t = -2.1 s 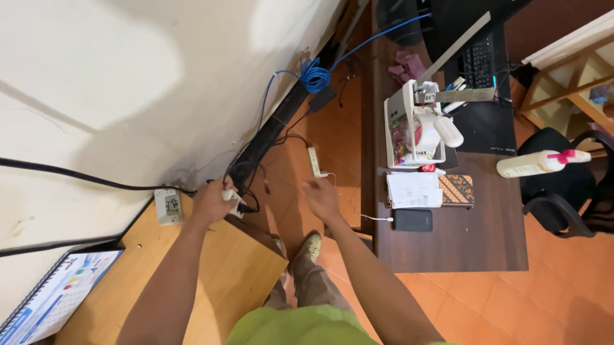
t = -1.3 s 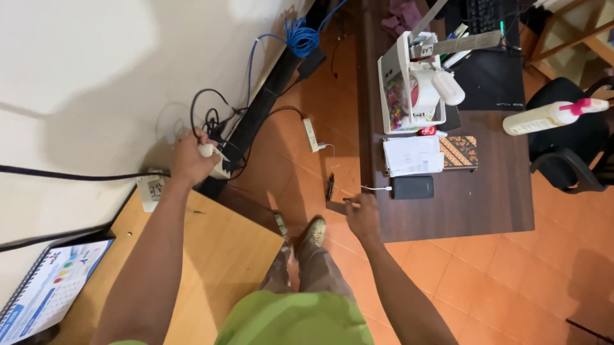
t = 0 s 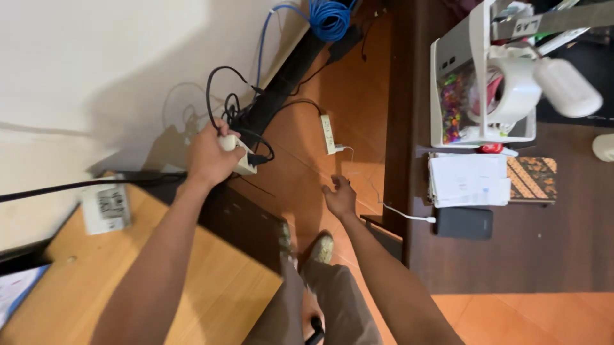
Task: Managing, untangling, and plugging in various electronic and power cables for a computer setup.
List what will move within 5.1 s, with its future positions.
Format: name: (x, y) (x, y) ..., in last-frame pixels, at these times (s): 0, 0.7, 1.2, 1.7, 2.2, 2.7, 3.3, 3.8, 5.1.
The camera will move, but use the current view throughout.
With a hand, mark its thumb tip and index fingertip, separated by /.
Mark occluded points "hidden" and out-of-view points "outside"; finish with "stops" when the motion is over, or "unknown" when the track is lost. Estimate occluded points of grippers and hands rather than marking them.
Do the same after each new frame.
cream power strip with black plugs: (238, 154) (250, 158) (240, 155) (246, 150) (256, 154) (230, 181) (194, 186) (191, 180) (222, 175)
cream power strip with white charger: (327, 133) (328, 137) (326, 134) (322, 142) (322, 143) (271, 201) (224, 223) (222, 240) (262, 198)
tangled black cables: (233, 110) (252, 127) (245, 124) (245, 121) (244, 120) (214, 145) (176, 144) (183, 137) (216, 122)
left hand: (241, 149)/(224, 138) (249, 151)/(236, 142) (234, 145)/(226, 136) (240, 142)/(226, 139) (252, 147)/(237, 138) (239, 172)/(216, 172) (201, 176)/(175, 174) (198, 173)/(181, 154) (237, 172)/(212, 156)
right hand: (324, 187)/(334, 177) (323, 150)/(333, 146) (322, 148)/(334, 139) (318, 155)/(331, 152) (313, 167)/(328, 160) (278, 231)/(292, 213) (255, 251)/(265, 222) (258, 266)/(267, 238) (438, 273)/(426, 267)

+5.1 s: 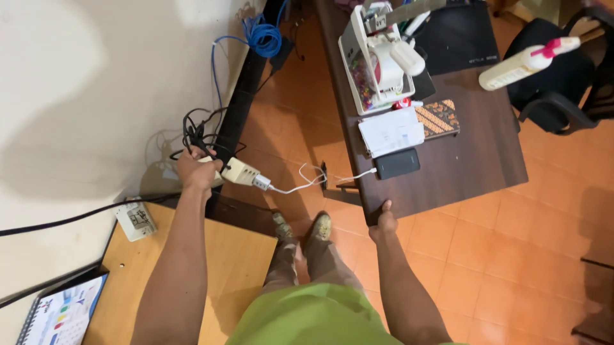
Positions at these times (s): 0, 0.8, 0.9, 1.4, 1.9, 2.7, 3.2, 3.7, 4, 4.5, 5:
cream power strip with black plugs: (211, 169) (232, 172) (229, 172) (213, 170) (189, 182) (128, 180) (89, 166) (75, 166) (81, 160) (96, 174) (88, 165)
cream power strip with white charger: (240, 172) (258, 179) (256, 179) (241, 177) (223, 182) (172, 176) (129, 168) (116, 169) (114, 164) (124, 182) (120, 171)
dark brown desk: (422, 91) (404, 89) (399, 84) (382, 77) (384, 82) (358, 84) (323, 87) (316, 85) (309, 84) stops
tangled black cables: (197, 134) (222, 142) (220, 141) (206, 139) (180, 141) (123, 136) (85, 120) (77, 122) (80, 114) (103, 135) (90, 124)
left hand: (221, 165)/(200, 158) (243, 168)/(225, 162) (241, 169)/(223, 163) (226, 172)/(211, 165) (200, 176)/(178, 167) (136, 178)/(104, 168) (94, 173)/(59, 160) (78, 170)/(45, 151) (89, 162)/(54, 146) (109, 183)/(99, 173) (95, 163)/(80, 151)
right hand: (389, 201)/(383, 201) (347, 196)/(340, 194) (338, 194)/(332, 192) (314, 190)/(308, 189) (392, 186)/(383, 185) (346, 197)/(340, 198) (290, 197)/(284, 200) (284, 196)/(283, 197) (282, 196)/(281, 195) (299, 197)/(294, 196) (297, 196)/(293, 197)

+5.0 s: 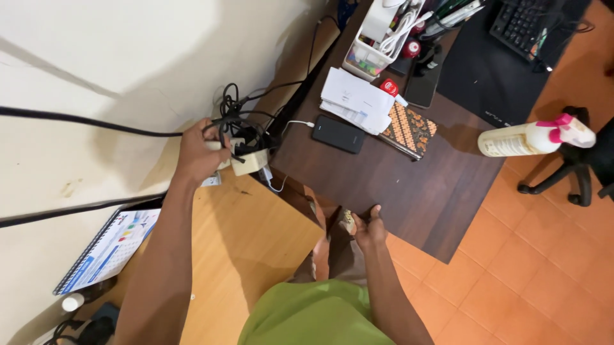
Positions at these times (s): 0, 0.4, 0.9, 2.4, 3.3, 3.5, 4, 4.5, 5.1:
cream power strip with black plugs: (224, 150) (232, 141) (228, 133) (254, 135) (252, 137) (250, 135) (262, 151) (265, 158) (262, 159)
cream power strip with white charger: (250, 162) (255, 156) (254, 155) (364, 186) (346, 165) stops
dark brown desk: (417, 99) (418, 95) (418, 95) (418, 95) (418, 95) (418, 95) (434, 111) (452, 129) (451, 106)
tangled black cables: (233, 113) (241, 104) (242, 99) (253, 99) (250, 99) (248, 97) (256, 113) (260, 125) (255, 127)
left hand: (229, 149)/(221, 137) (241, 140)/(224, 126) (237, 132)/(220, 117) (256, 125)/(236, 114) (252, 130)/(233, 117) (250, 127)/(230, 114) (260, 139)/(238, 121) (267, 148)/(251, 136) (262, 146)/(251, 140)
right hand: (379, 206)/(371, 205) (282, 185)/(294, 172) (256, 141)/(263, 140) (344, 187)/(354, 159) (347, 215)/(356, 203) (442, 246)/(456, 256) (447, 216)/(474, 225) (433, 217)/(466, 218) (438, 225)/(459, 245)

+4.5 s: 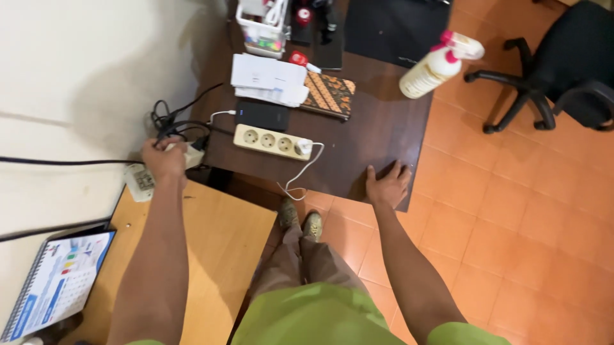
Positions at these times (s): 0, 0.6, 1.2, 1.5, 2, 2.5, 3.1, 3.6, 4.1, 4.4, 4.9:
cream power strip with black plugs: (187, 155) (186, 157) (173, 150) (180, 156) (176, 163) (179, 149) (191, 146) (195, 116) (191, 127) (189, 121) (191, 126)
dark brown desk: (336, 72) (338, 54) (335, 55) (337, 52) (330, 58) (330, 63) (334, 66) (334, 64) (336, 64) (335, 52) (335, 52)
tangled black cables: (167, 124) (164, 127) (164, 117) (174, 124) (179, 130) (196, 126) (213, 127) (214, 111) stops
left hand: (185, 145)/(166, 138) (181, 145)/(168, 142) (167, 136)/(149, 133) (167, 145)/(155, 141) (158, 150)/(153, 142) (170, 125)/(181, 109) (193, 108)/(205, 101) (194, 113)/(186, 97) (202, 137)/(189, 151) (199, 128)/(192, 147) (200, 127)/(190, 142)
right hand: (370, 168)/(401, 160) (384, 177)/(413, 191) (385, 177)/(415, 192) (385, 178)/(413, 193) (385, 179)/(414, 192) (386, 179)/(412, 191) (386, 181)/(411, 192) (387, 182)/(412, 191) (388, 181)/(410, 190) (392, 180)/(419, 183) (225, 111)/(216, 85)

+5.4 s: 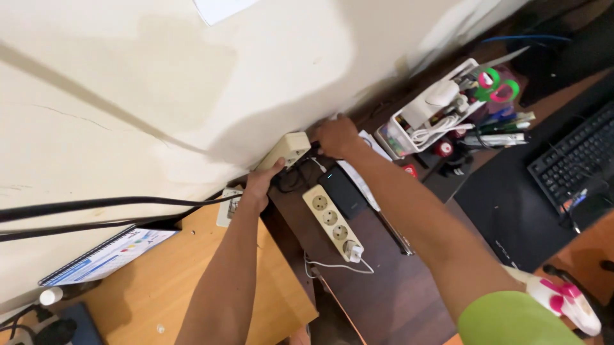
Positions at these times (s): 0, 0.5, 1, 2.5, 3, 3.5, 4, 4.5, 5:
tangled black cables: (305, 163) (310, 156) (310, 164) (291, 166) (291, 166) (291, 166) (291, 166) hidden hidden
stack of white papers: (365, 172) (365, 172) (365, 172) (368, 163) (380, 173) stops
left hand: (284, 159)/(266, 162) (279, 150)/(258, 164) (269, 154)/(265, 161) (283, 172)/(267, 162) (280, 176)/(259, 167) (277, 173)/(252, 168) (277, 166)/(253, 162) (262, 161)/(254, 165) (259, 155)/(254, 167)
right hand: (320, 155)/(313, 143) (334, 137)/(317, 134) (351, 129)/(353, 129) (351, 179)/(355, 164) (313, 179)/(312, 163) (294, 153)/(305, 127) (305, 136)/(313, 134) (306, 126)/(319, 137) (325, 133)/(326, 134)

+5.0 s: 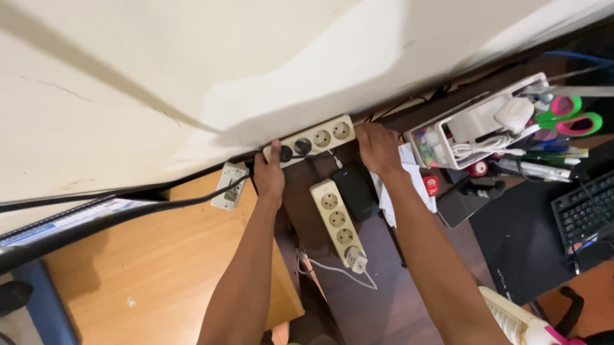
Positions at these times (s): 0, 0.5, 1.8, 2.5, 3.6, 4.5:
dark brown desk: (465, 211) (465, 211) (454, 214) (452, 217) (456, 224) (488, 265)
left hand: (276, 139)/(264, 148) (273, 141)/(265, 153) (276, 147)/(272, 161) (275, 161)/(272, 168) (292, 196)/(288, 196) (329, 275)/(314, 249)
right hand: (356, 128)/(355, 127) (343, 146)/(347, 117) outside outside outside outside

